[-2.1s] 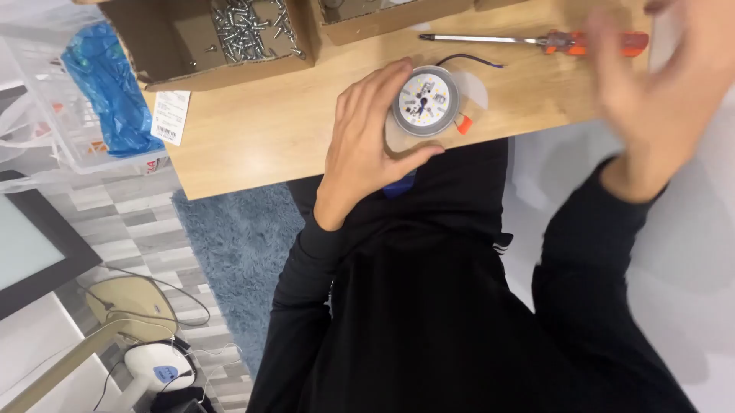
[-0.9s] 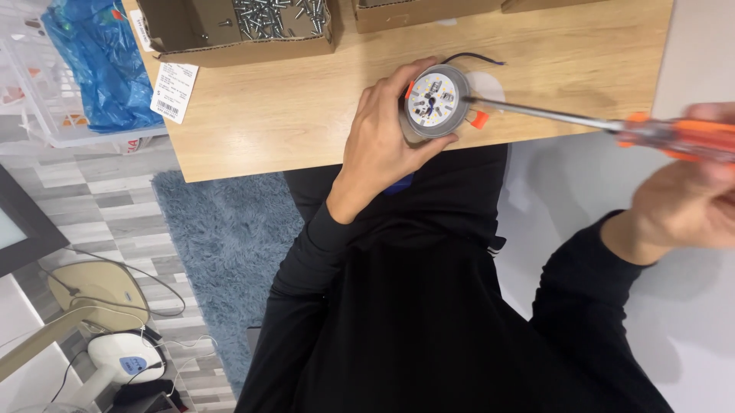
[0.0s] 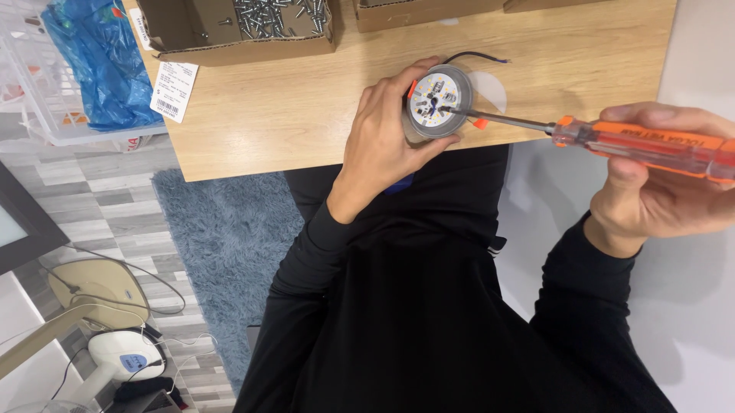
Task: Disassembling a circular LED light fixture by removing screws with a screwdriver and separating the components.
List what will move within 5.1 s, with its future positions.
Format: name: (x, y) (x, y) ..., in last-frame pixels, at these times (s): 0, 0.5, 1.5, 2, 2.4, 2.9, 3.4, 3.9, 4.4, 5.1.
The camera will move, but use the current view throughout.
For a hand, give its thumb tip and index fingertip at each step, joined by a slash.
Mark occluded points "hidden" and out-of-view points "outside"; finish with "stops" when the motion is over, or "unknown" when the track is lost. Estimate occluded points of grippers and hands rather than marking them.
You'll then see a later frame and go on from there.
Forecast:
orange-handled screwdriver: (586, 134) (566, 156) (559, 101) (556, 105) (558, 100) (560, 104) (523, 135) (530, 125) (589, 91) (667, 118)
left hand: (458, 140)/(424, 72) (457, 138)/(423, 71) (457, 138)/(421, 71) (453, 139)/(421, 70) (453, 141)/(424, 68) (454, 140)/(424, 68) (452, 135)/(421, 69) (449, 128)/(419, 73) (445, 131)/(418, 76) (454, 136)/(416, 79)
right hand: (630, 152)/outside (619, 176)/(691, 188) (565, 110)/(683, 23) (586, 105)/(719, 69) (599, 92)/(705, 68) (601, 100)/(707, 76) (539, 193)/(527, 117) (645, 115)/(544, 111) (644, 97)/(644, 52) outside/(734, 71)

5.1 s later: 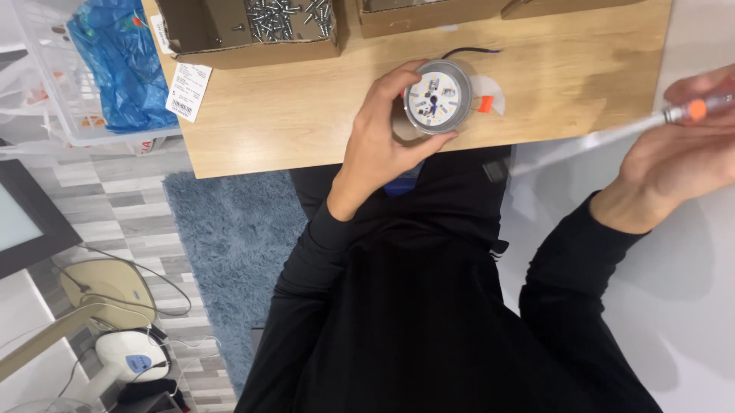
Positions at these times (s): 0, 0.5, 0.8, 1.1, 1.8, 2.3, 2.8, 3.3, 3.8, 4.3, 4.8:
grey round LED light housing: (438, 98) (457, 129) (444, 147) (419, 151) (414, 151) (412, 93) outside outside outside stops
orange-handled screwdriver: (666, 117) (520, 153) (507, 165) (491, 168) (481, 174) (483, 200) (447, 236) (458, 236) (487, 244) (562, 167) (523, 41)
white round light cover: hidden hidden hidden hidden hidden hidden hidden hidden (172, 101) (183, 82) (187, 89)
left hand: (456, 134)/(419, 79) (480, 184)/(452, 138) (392, 143)/(402, 139) (367, 145)/(393, 126) (373, 162)/(406, 120) (372, 104)/(394, 33) outside outside (139, 86)/(119, 77) (224, 101)/(159, 59) (223, 104)/(168, 71)
right hand: outside/(731, 71) (496, 143)/(487, 129) (506, 152)/(487, 143) (472, 188)/(462, 153) (452, 190)/(453, 154) (465, 214)/(451, 204) (435, 255)/(435, 250) (461, 251)/(464, 256) (488, 261)/(483, 254) (540, 175)/(540, 150) (495, 44)/(498, 16)

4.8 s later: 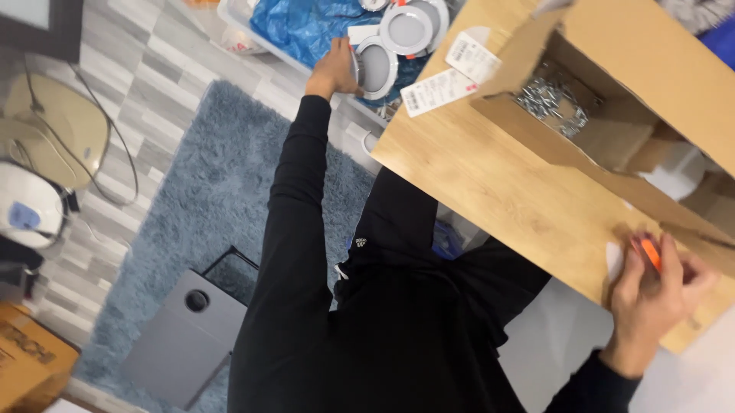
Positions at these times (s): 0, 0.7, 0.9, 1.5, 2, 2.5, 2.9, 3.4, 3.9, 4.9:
orange-handled screwdriver: (651, 255) (667, 262) (669, 259) (680, 264) (680, 264) (680, 264) (680, 264) (680, 264) (680, 264) (673, 266)
grey round LED light housing: hidden (340, 61) (353, 78) (454, 206) (603, 327) (625, 312) (646, 312) (639, 294) (615, 288) (574, 261)
white round light cover: (354, 65) (385, 97) (399, 112) (479, 193) (578, 316) (606, 305) (589, 264) (537, 216) (528, 197) (528, 197)
left hand: (366, 96)/(348, 39) (350, 82)/(333, 46) (356, 56)/(347, 42) (451, 239)/(427, 207) (589, 366)/(653, 325) (587, 346)/(651, 278) (574, 265)/(610, 212) (504, 181)/(532, 157) (565, 291)/(594, 229) (569, 290)/(604, 242)
right hand: (643, 248)/(667, 238) (643, 247)/(656, 238) (648, 248)/(658, 244) (521, 308)/(558, 288) (554, 332)/(612, 287) (616, 327)/(628, 277) (670, 329)/(656, 281) (692, 310)/(653, 266) (668, 290)/(619, 249) (668, 256)/(680, 254)

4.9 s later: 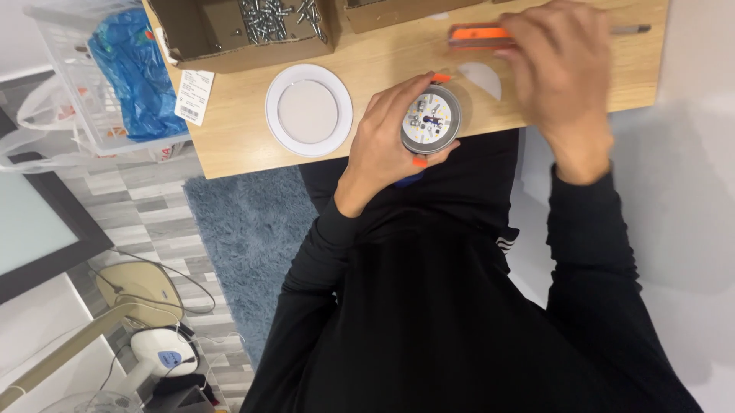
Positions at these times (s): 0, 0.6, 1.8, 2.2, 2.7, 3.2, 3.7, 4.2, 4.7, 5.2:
orange-handled screwdriver: (534, 34) (590, 109) (520, 145) (540, 123) (544, 123) (542, 132) (523, 152) (532, 132) (508, 140) (513, 162)
right hand: (502, 35)/(510, 22) (637, 119)/(633, 87) (606, 153)/(523, 130) (526, 132)/(565, 84) (542, 127)/(648, 111) (530, 144)/(535, 125) (629, 154)/(516, 151) (524, 139)/(578, 135) (594, 150)/(493, 134) (628, 188)/(504, 153)

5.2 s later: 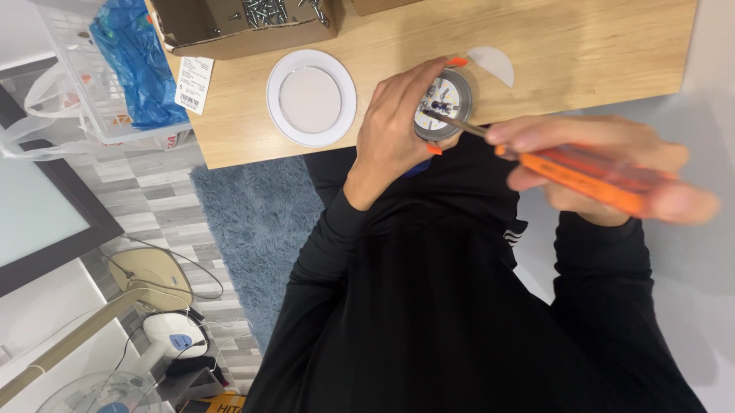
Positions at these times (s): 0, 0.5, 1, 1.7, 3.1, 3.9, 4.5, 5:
orange-handled screwdriver: (526, 154) (539, 123) (571, 83) (663, 22) (505, 50) (509, 41) stops
grey round LED light housing: (442, 104) (442, 105) (441, 103) (440, 105) (436, 99) (441, 114) (441, 117) (447, 122)
left hand: (457, 124)/(442, 66) (461, 118)/(446, 66) (462, 119)/(444, 65) (464, 126)/(443, 67) (457, 124)/(432, 60) (467, 156)/(420, 82) (424, 130)/(415, 87) (430, 136)/(427, 94)
right hand: (655, 185)/(517, 143) (576, 133)/(535, 113) (570, 86)/(612, 77) (734, 36)/(714, 24) (525, 54)/(555, 52) (476, 143)/(494, 88) (466, 128)/(477, 79) (471, 139)/(497, 97)

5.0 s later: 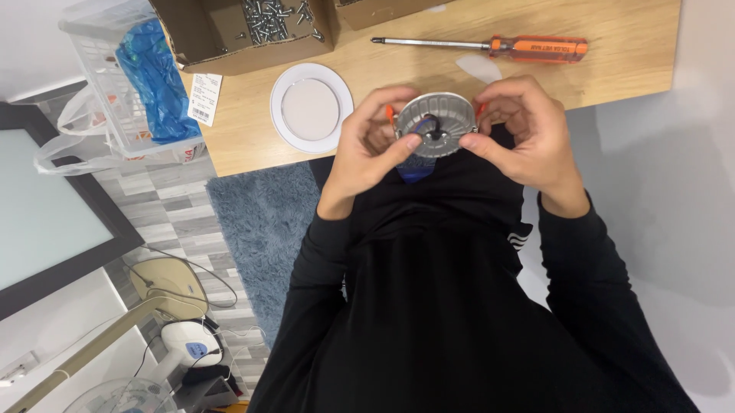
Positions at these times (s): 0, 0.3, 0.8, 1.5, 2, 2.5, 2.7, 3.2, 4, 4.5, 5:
orange-handled screwdriver: (491, 46) (491, 46) (595, 32) (595, 92) (584, 116) (573, 114) (584, 118) (569, 119) (564, 145) (622, 90) (565, 28)
grey round LED light housing: (435, 124) (427, 95) (413, 89) (414, 87) (419, 90) (413, 84) (413, 84) (416, 86) (420, 89) (415, 90) (429, 122)
left hand: (420, 137)/(414, 99) (406, 101)/(412, 82) (399, 94)/(399, 84) (403, 95)/(402, 85) (414, 107)/(409, 88) (406, 97)/(401, 85) (406, 97)/(400, 87) (410, 99)/(404, 88) (414, 105)/(408, 89) (410, 109)/(401, 96) (409, 135)/(413, 95)
right hand: (460, 140)/(482, 99) (509, 64)/(535, 24) (666, 32)/(665, 28) (710, 109)/(667, 93) (636, 143)/(649, 128) (635, 154)/(639, 113) (664, 166)/(658, 110) (635, 162)/(643, 108) (652, 184)/(606, 146) (733, 102)/(707, 60) (592, 28)/(648, 16)

